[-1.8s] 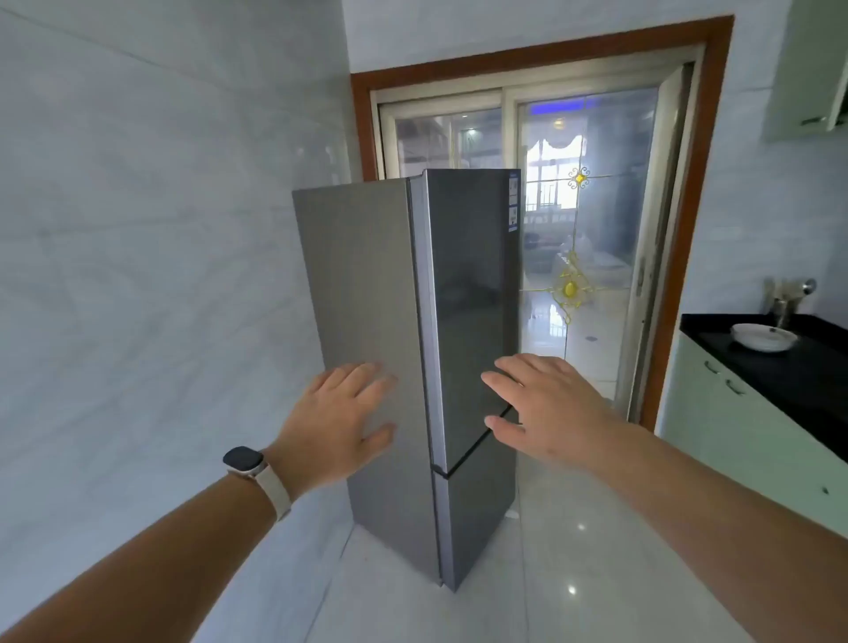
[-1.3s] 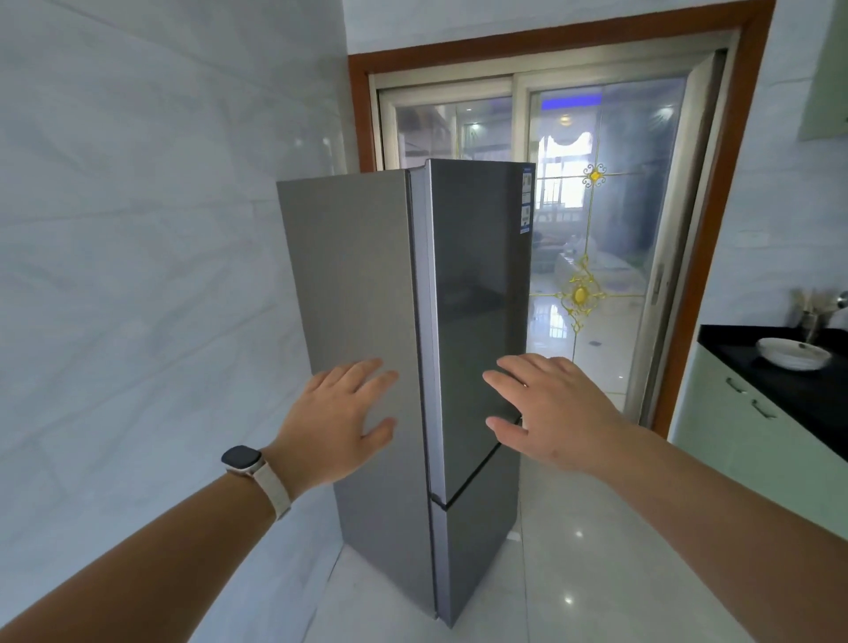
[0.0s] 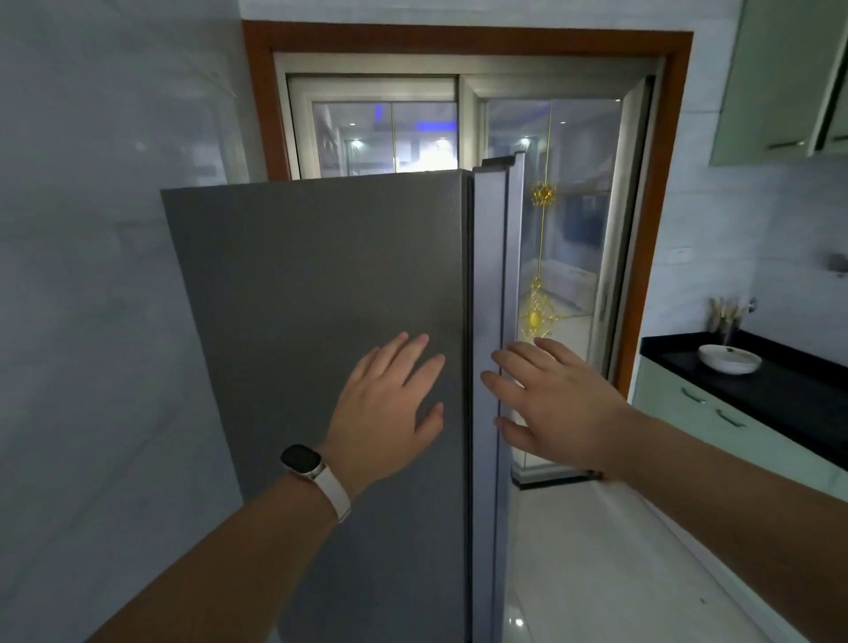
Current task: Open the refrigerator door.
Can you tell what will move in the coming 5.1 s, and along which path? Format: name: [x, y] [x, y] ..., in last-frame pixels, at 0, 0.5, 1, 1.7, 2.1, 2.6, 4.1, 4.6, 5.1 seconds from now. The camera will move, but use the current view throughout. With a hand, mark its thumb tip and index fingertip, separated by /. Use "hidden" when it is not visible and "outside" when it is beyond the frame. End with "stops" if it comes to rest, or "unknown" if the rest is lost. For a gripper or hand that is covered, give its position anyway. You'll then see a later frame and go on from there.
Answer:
grey upper refrigerator door: [494, 398] [494, 398] [497, 355] [527, 349] [559, 351] [556, 349] [631, 318] [626, 304] [620, 290]
left hand: [433, 403]/[432, 359] [460, 321]/[452, 284] [465, 322]/[456, 281] [465, 325]/[457, 281] [461, 326]/[457, 283] [506, 324]/[513, 283] [703, 306]/[699, 266] [710, 290]/[718, 260] [715, 277]/[722, 254]
right hand: [504, 422]/[497, 380] [490, 336]/[481, 317] [473, 323]/[471, 314] [477, 322]/[475, 315] [518, 324]/[519, 318] [539, 334]/[539, 322] [745, 348]/[742, 311] [746, 326]/[752, 300] [736, 311]/[747, 293]

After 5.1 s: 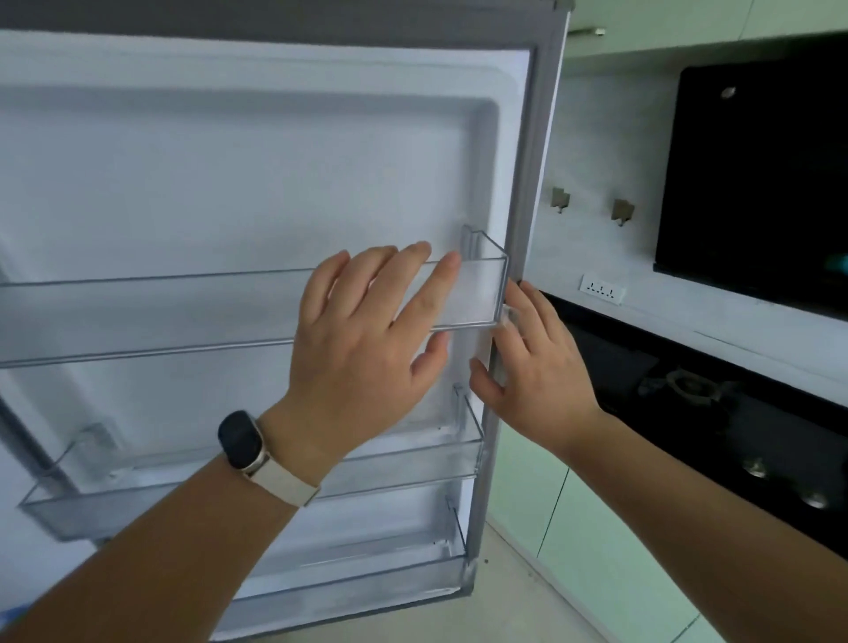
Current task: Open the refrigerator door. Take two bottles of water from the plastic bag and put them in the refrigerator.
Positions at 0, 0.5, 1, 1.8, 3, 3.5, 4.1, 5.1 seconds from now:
grey upper refrigerator door: [278, 318] [291, 281] [294, 271] [317, 248] [317, 248] hidden hidden hidden
left hand: [430, 309]/[435, 248] [422, 265]/[424, 219] [414, 248]/[410, 205] [461, 337]/[464, 298] outside unknown
right hand: [480, 351]/[493, 308] [456, 306]/[458, 272] [442, 289]/[443, 251] [501, 334]/[507, 305] outside unknown

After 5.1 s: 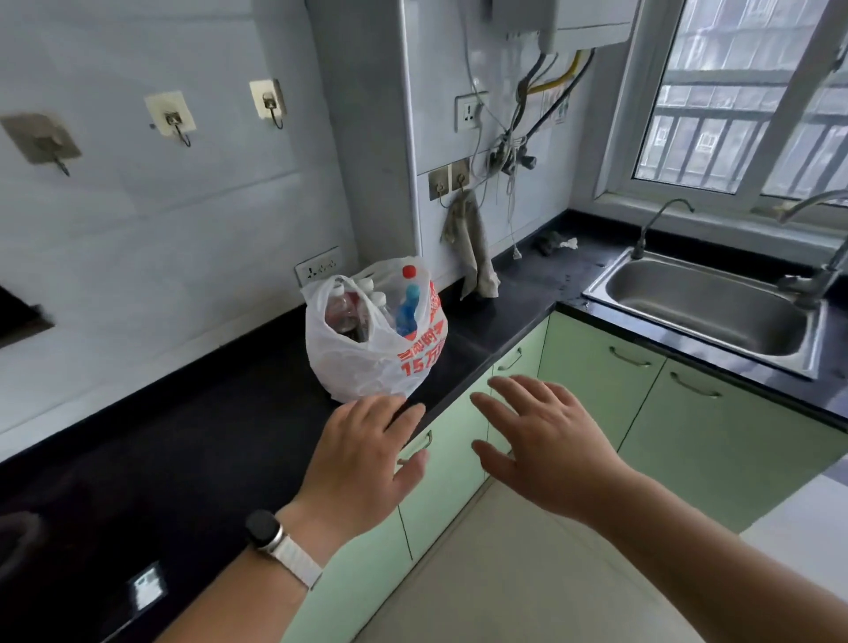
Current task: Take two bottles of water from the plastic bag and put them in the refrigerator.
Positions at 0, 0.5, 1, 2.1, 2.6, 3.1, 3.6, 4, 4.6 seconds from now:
white plastic bag with red print: [376, 335] [376, 335] [376, 335] [376, 335] [393, 327] [393, 339] [396, 328] [398, 314] [398, 314]
left hand: [422, 450]/[412, 413] [482, 342]/[465, 318] [451, 303]/[436, 290] [386, 323]/[367, 320] [409, 348]/[380, 356] [412, 379]/[394, 379] [408, 356]/[387, 356] [402, 331]/[373, 325] [401, 325]/[374, 316]
right hand: [476, 445]/[479, 400] [531, 334]/[523, 310] [497, 304]/[490, 288] [426, 281]/[417, 280] [441, 306]/[434, 308] [447, 333]/[437, 333] [447, 327]/[437, 322] [435, 317]/[418, 299] [423, 326]/[412, 298]

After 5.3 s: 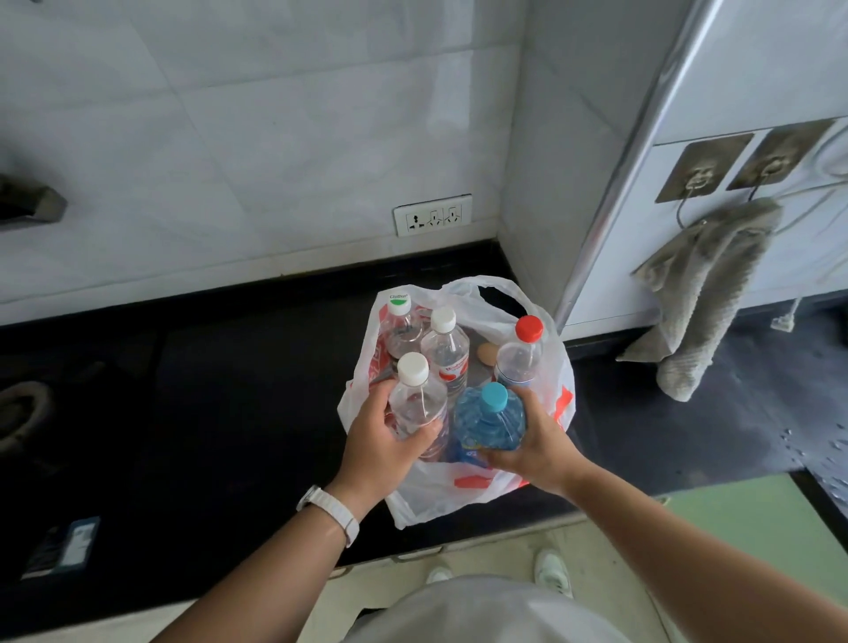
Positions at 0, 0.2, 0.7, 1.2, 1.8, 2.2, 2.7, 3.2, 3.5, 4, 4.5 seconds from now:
clear water bottle with white cap and red-white label: [417, 404] [417, 405] [412, 413] [382, 465] outside outside hidden hidden hidden hidden hidden
blue drink bottle with teal cap: [486, 422] [488, 421] [514, 396] [512, 410] outside outside hidden hidden hidden hidden hidden
left hand: [440, 421]/[416, 380] [439, 423]/[415, 380] [446, 419]/[399, 389] [423, 459]/[353, 447] outside outside unknown
right hand: [475, 462]/[495, 391] [471, 460]/[494, 392] [496, 434]/[507, 369] [492, 447]/[481, 358] outside/[246, 542] outside outside unknown

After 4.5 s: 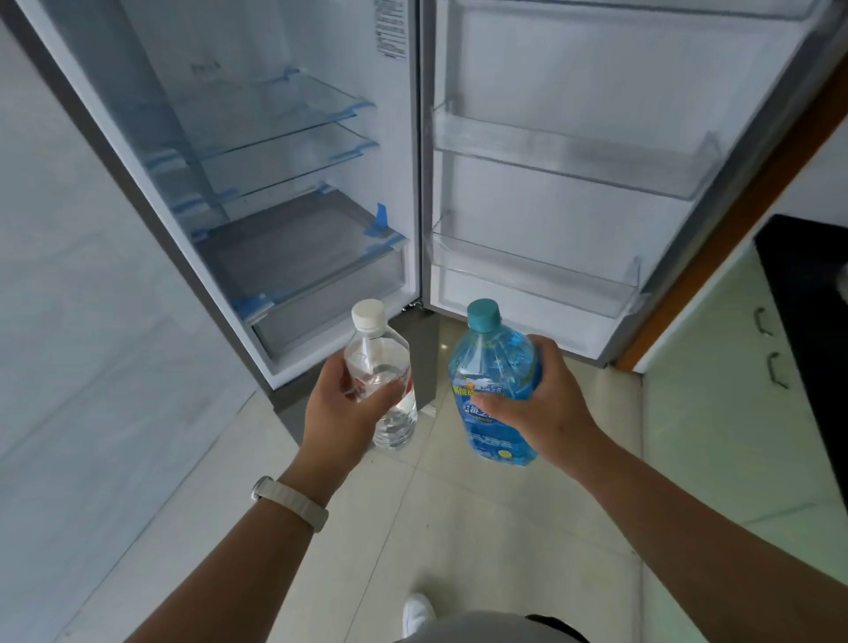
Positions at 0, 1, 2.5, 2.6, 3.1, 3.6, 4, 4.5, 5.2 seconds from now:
clear water bottle with white cap and red-white label: [380, 373] [309, 199] [184, 43] [185, 47] [187, 57] [166, 45] [148, 38] stops
blue drink bottle with teal cap: [494, 384] [383, 196] [252, 53] [250, 53] [250, 60] [218, 53] [204, 42] [200, 38] [203, 48]
left hand: [401, 388]/[378, 358] [325, 208]/[299, 196] [200, 43]/[182, 29] [201, 44]/[178, 33] [229, 110]/[196, 76] [208, 91]/[176, 76] [193, 83]/[161, 71] [192, 85]/[155, 76] [230, 109]/[208, 102]
right hand: [475, 400]/[505, 350] [372, 207]/[383, 172] [236, 51]/[254, 24] [234, 52]/[251, 25] [259, 106]/[259, 64] [215, 105]/[232, 87] [204, 93]/[230, 65] [204, 85]/[228, 58] [238, 102]/[236, 94]

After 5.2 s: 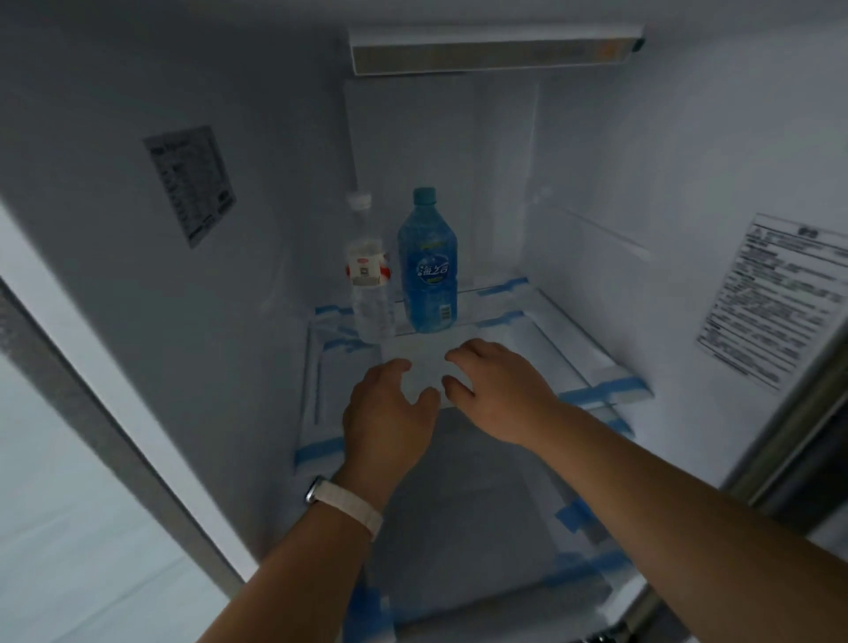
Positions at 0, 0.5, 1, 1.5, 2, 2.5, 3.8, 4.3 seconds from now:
left hand: [432, 387]/[408, 360] [444, 534]/[426, 488] outside unknown
right hand: [445, 379]/[447, 353] [479, 521]/[474, 480] outside unknown

